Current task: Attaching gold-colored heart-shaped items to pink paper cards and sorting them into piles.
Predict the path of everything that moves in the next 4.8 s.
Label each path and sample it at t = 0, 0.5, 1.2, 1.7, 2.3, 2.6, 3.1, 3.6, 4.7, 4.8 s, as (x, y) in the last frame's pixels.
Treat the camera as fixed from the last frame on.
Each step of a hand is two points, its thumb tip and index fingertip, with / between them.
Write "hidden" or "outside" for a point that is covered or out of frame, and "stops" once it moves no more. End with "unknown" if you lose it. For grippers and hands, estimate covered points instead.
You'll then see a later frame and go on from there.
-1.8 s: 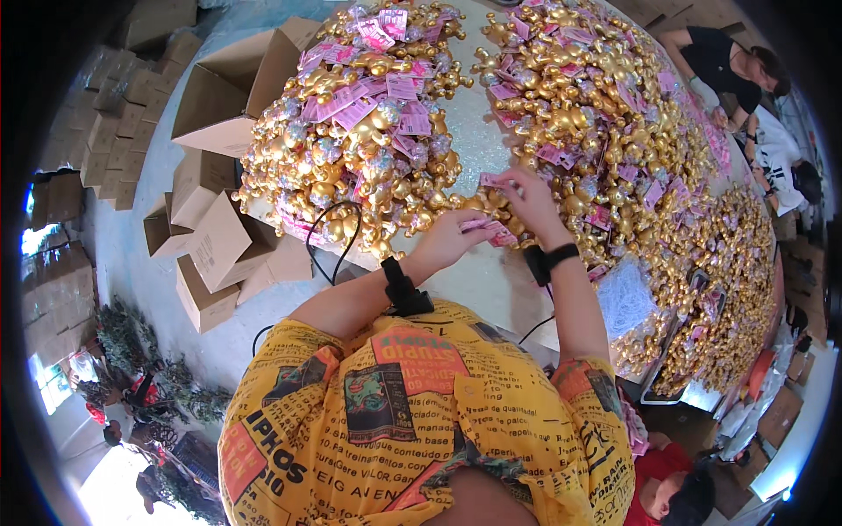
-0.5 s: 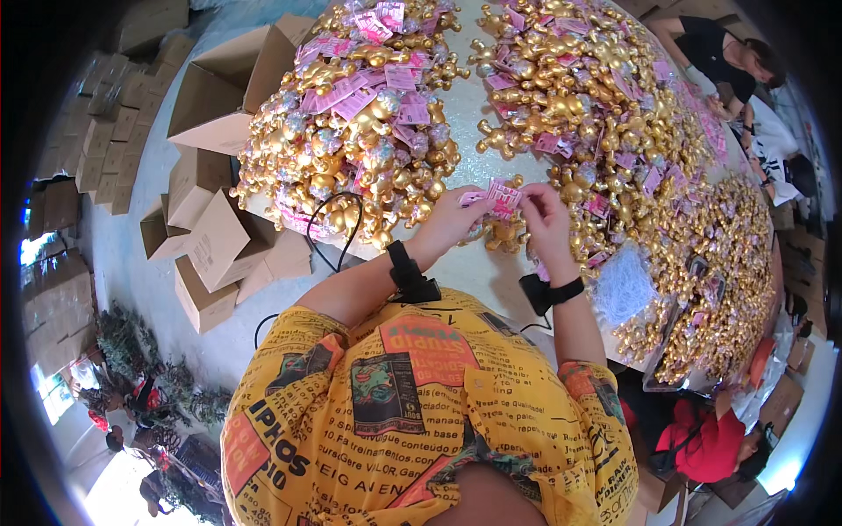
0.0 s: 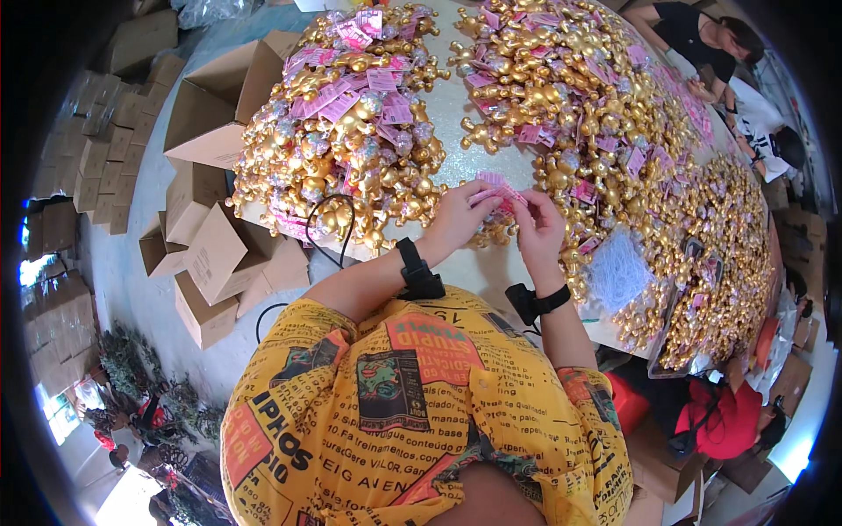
bunch of gold ornaments with pink cards: (496, 210) (495, 248) (453, 239) (470, 247) (483, 246) (528, 238) (558, 256) (567, 271) (550, 256) (553, 255)
gold ornament with pink card: hidden (492, 189) (481, 186) (490, 241) hidden hidden hidden hidden hidden hidden
gold ornament with pink card: hidden hidden hidden (548, 257) (544, 253) (560, 267) (603, 286) hidden hidden hidden
left hand: (498, 203)/(498, 194) (501, 271)/(507, 230) (466, 230)/(467, 227) (482, 241)/(479, 235) (496, 235)/(494, 229) (525, 227)/(526, 216) (577, 247)/(577, 234) (602, 202)/(603, 218) (584, 206)/(581, 216) (582, 203)/(581, 215)
right hand: (521, 204)/(519, 197) (509, 252)/(509, 246) (485, 184)/(492, 186) (494, 252)/(497, 246) (547, 259)/(553, 259) (569, 270)/(569, 262) (608, 273)/(612, 266) (595, 247)/(606, 225) (623, 264)/(625, 260) (617, 264)/(617, 261)

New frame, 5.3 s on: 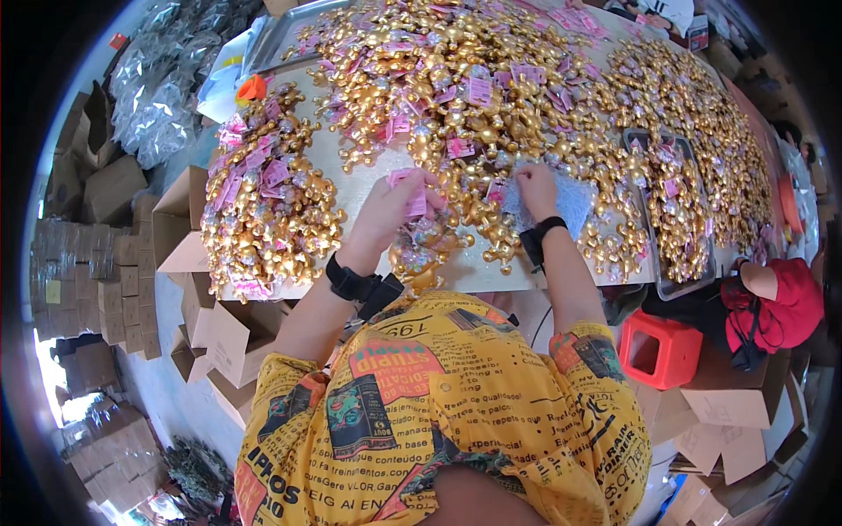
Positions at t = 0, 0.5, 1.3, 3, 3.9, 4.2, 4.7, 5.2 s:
bunch of gold ornaments with pink cards: (420, 229) (458, 223) (448, 219) (440, 233) (412, 242) (397, 239) (388, 236) (385, 237)
thin clear plastic tie: (518, 175) (475, 170) (473, 171) (438, 178) (412, 185) (409, 202) (396, 199) (382, 197)
left hand: (418, 170)/(432, 181) (468, 179)/(471, 176) (453, 173)/(457, 180) (445, 190)/(453, 168) (410, 197)/(416, 192) (385, 196)/(390, 197) (364, 201)/(369, 200) (360, 204)/(366, 204)
right hand: (522, 173)/(521, 171) (485, 179)/(483, 161) (482, 178)/(480, 176) (442, 187)/(445, 180) (415, 174)/(419, 177) (431, 192)/(437, 193) (466, 158)/(468, 161) (437, 157)/(439, 158)

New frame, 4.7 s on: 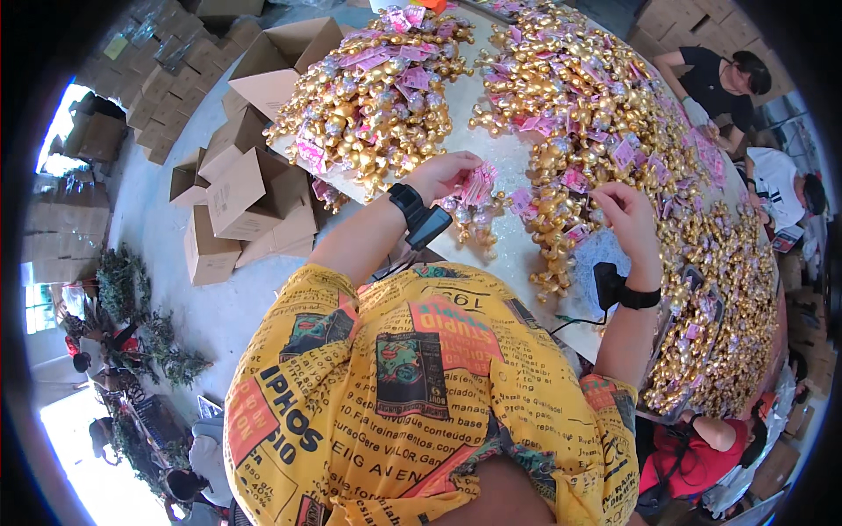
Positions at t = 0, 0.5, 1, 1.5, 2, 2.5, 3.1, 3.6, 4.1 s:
bunch of gold ornaments with pink cards: (475, 201) (471, 200) (484, 215) stops
thin clear plastic tie: (518, 179) (510, 169) (501, 158) (514, 166) (520, 152) (526, 157) (523, 169) (507, 167) (506, 173)
left hand: (479, 158)/(483, 161) (472, 158)/(476, 162) (500, 157)/(496, 160) (510, 158)/(506, 160) (519, 162)/(517, 163) (521, 161)/(517, 168) (513, 173)/(520, 172) (502, 166)/(508, 173) (502, 176)/(503, 189)
right hand: (599, 195)/(596, 197) (587, 177)/(584, 179) (511, 171)/(513, 168) (532, 178)/(534, 175) (541, 162)/(541, 158) (555, 148)/(558, 148) (522, 166)/(522, 169) (515, 174)/(504, 161) (514, 179)/(511, 169)

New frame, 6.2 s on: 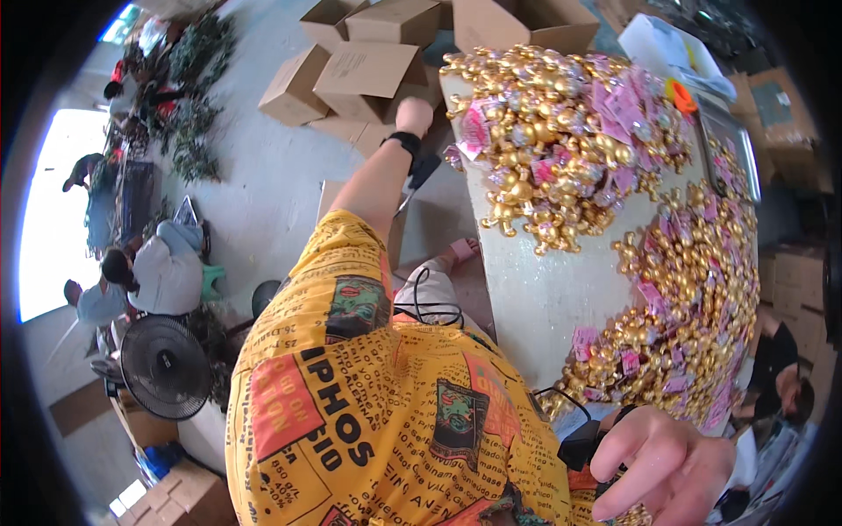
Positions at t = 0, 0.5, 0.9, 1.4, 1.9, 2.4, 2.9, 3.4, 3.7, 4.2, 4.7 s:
bunch of gold ornaments with pink cards: hidden (464, 179) (433, 220) (529, 132) (485, 138) (505, 146) hidden hidden hidden hidden hidden
small bundle of gold ornaments with pink cards: (454, 158) hidden hidden hidden hidden hidden hidden hidden hidden (452, 210) (647, 138)
left hand: (425, 116)/(421, 124) (465, 173)/(461, 170) (446, 188)/(443, 194) (528, 116)/(543, 121) (535, 158)/(533, 162) (564, 134)/(523, 110) (589, 309)/(586, 297) (463, 177)/(451, 160) (456, 176)/(442, 156) (467, 199)/(463, 199) (642, 161)/(636, 161)
right hand: outside (585, 318)/(575, 302) (569, 284)/(557, 272) (555, 338)/(546, 322) (580, 396)/(574, 381) (608, 415)/(609, 412) (584, 357)/(600, 341) (604, 381)/(621, 362) (610, 377)/(631, 360) (520, 289)/(528, 247) (579, 164)/(612, 151)

